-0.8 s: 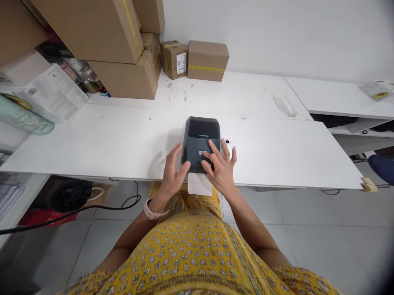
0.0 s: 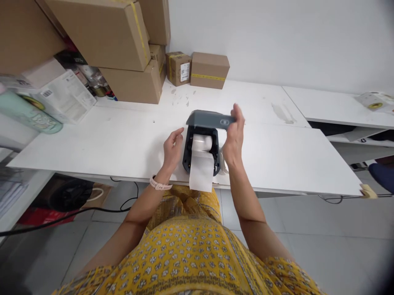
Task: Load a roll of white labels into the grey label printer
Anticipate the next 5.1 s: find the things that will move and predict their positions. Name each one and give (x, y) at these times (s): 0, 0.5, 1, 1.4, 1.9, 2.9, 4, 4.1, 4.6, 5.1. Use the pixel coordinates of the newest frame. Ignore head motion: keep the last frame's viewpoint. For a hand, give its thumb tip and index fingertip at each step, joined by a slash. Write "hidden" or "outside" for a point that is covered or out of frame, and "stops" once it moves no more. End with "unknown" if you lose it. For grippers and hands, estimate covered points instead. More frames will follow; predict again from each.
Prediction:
grey label printer: (204, 139) (205, 131) (204, 128) stops
large white label roll: (202, 143) (202, 143) (201, 143) (258, 155) (245, 154) stops
small white paper roll: (226, 147) (226, 147) (226, 147) (226, 147) (226, 147) (198, 149) (198, 148) (198, 152) (201, 150) (203, 150)
left hand: (182, 137)/(184, 130) (190, 147)/(188, 140) (189, 147)/(189, 143) (188, 147)/(190, 143) (188, 146)/(189, 143) (188, 147)/(189, 140) (196, 150)/(195, 140) (199, 155)/(201, 144) (201, 159)/(205, 144) (201, 159)/(205, 145)
right hand: (233, 126)/(235, 103) (206, 112)/(205, 101) (197, 151)/(193, 131) (254, 164)/(254, 132) (252, 145)/(249, 133) (202, 149)/(198, 147) (199, 150)/(194, 147) (200, 150)/(195, 149) (208, 147)/(200, 146) (210, 138)/(209, 132)

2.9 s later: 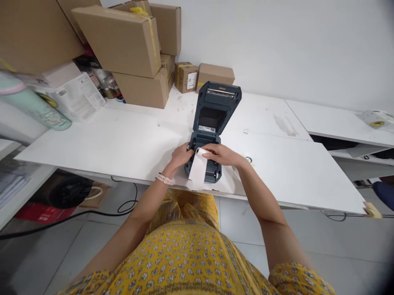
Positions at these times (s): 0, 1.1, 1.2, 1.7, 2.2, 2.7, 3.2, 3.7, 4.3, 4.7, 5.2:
left hand: (191, 151)/(192, 145) (199, 155)/(198, 145) (202, 160)/(204, 150) (203, 164)/(207, 150) (203, 164)/(207, 151) (205, 165)/(208, 151) (206, 166)/(209, 151) (206, 166)/(208, 151) (205, 166)/(200, 165) (205, 166)/(202, 163) (205, 166)/(205, 160)
right hand: (204, 154)/(201, 152) (202, 155)/(196, 151) (202, 156)/(198, 154) (210, 152)/(203, 151) (213, 144)/(212, 138) (214, 143)/(215, 136) (214, 143)/(215, 137) stops

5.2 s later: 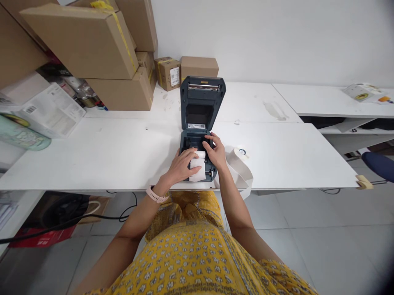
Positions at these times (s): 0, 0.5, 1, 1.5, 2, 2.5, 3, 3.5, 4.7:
grey label printer: (198, 131) (198, 131) (198, 131) (198, 131) (198, 131) (198, 131) (198, 131) (197, 140) (199, 152)
left hand: (199, 166)/(198, 160) (199, 167)/(198, 160) (199, 167)/(199, 159) (196, 167)/(199, 159) (197, 170)/(199, 160) (197, 170)/(199, 160) (203, 191)/(202, 170) (175, 188)/(178, 187) (187, 172)/(179, 162)
right hand: (204, 142)/(204, 137) (204, 141)/(204, 137) (207, 158)/(202, 158) (194, 169)/(192, 162) (193, 173)/(192, 165) (193, 175)/(192, 165) (220, 162)/(216, 152) (232, 110)/(218, 108) (207, 169)/(217, 155)

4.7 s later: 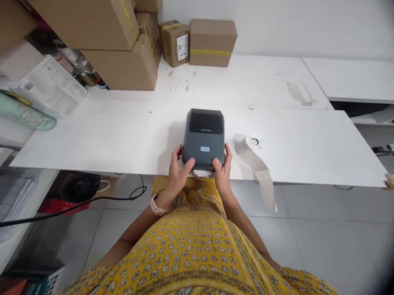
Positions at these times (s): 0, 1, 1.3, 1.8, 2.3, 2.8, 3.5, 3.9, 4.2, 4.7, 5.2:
grey label printer: (204, 140) (203, 141) (204, 141) (204, 123) (206, 118) stops
small white paper roll: (203, 143) (203, 143) (203, 143) (203, 143) (203, 143) (202, 141) (247, 116) (229, 123) (233, 124) (229, 126) (229, 126)
left hand: (190, 162)/(182, 150) (175, 165)/(180, 173) (180, 152)/(182, 140) (184, 120)/(181, 108) (193, 138)/(188, 123) (188, 139)/(186, 123) (186, 138)/(187, 124) (186, 138)/(187, 125) (186, 138)/(188, 126) (186, 138)/(187, 125) (186, 138)/(185, 123)
right hand: (213, 159)/(225, 144) (203, 157)/(202, 151) (216, 159)/(214, 146) (232, 96)/(252, 67) (221, 104)/(217, 98) (199, 141)/(195, 139) (247, 123)/(247, 111) (234, 127)/(225, 122) (236, 128)/(231, 129) (246, 128)/(234, 122) (246, 155)/(244, 135)

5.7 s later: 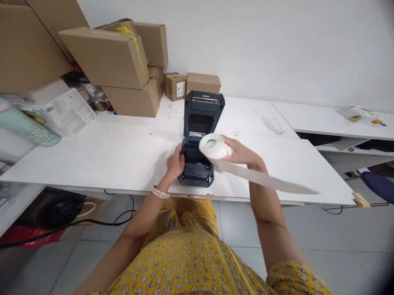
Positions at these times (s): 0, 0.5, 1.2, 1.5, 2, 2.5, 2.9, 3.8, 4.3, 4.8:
grey label printer: (199, 138) (198, 139) (199, 139) (199, 138) (198, 139) (198, 139) (198, 139) (197, 157) stops
large white label roll: (214, 147) (197, 153) stops
left hand: (182, 155)/(182, 143) (181, 156)/(182, 143) (182, 155)/(183, 144) (184, 155)/(182, 146) (201, 171)/(207, 164) (204, 188)/(208, 172) (205, 209)/(208, 189) (189, 166)/(184, 157) (187, 167)/(182, 157) (192, 193)/(190, 199)
right hand: (215, 160)/(210, 143) (198, 163)/(194, 148) (188, 180)/(183, 163) (185, 193)/(185, 171) (184, 197)/(183, 176) (193, 210)/(185, 197) (230, 94)/(224, 85) (208, 175)/(217, 163) (206, 172)/(215, 162) (207, 174)/(207, 161)

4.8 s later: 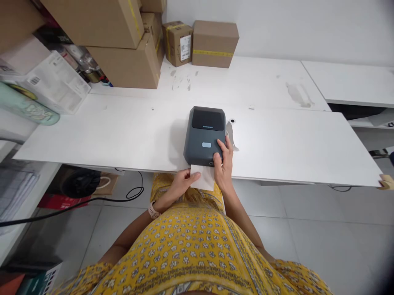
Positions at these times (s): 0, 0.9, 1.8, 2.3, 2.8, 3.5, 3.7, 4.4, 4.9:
grey label printer: (206, 136) (205, 134) (207, 119) (208, 112) stops
large white label roll: (204, 132) (204, 132) (204, 132) (204, 131) (208, 130) (253, 137) stops
small white paper roll: (231, 124) (231, 124) (231, 124) (231, 124) (231, 124) (231, 124) (231, 124) (227, 130) (201, 138)
left hand: (200, 174)/(197, 179) (182, 152)/(181, 143) (185, 127)/(184, 120) (190, 136)/(188, 129) (189, 137)/(190, 130) (188, 136)/(191, 131) (188, 136)/(191, 131) (189, 136)/(191, 128) (190, 135)/(190, 126)
right hand: (216, 154)/(217, 140) (201, 159)/(203, 147) (238, 87)/(253, 54) (203, 130)/(198, 112) (210, 143)/(199, 112) (263, 134)/(266, 113) (250, 121)/(246, 111) (225, 137)/(223, 133) (201, 140)/(196, 133)

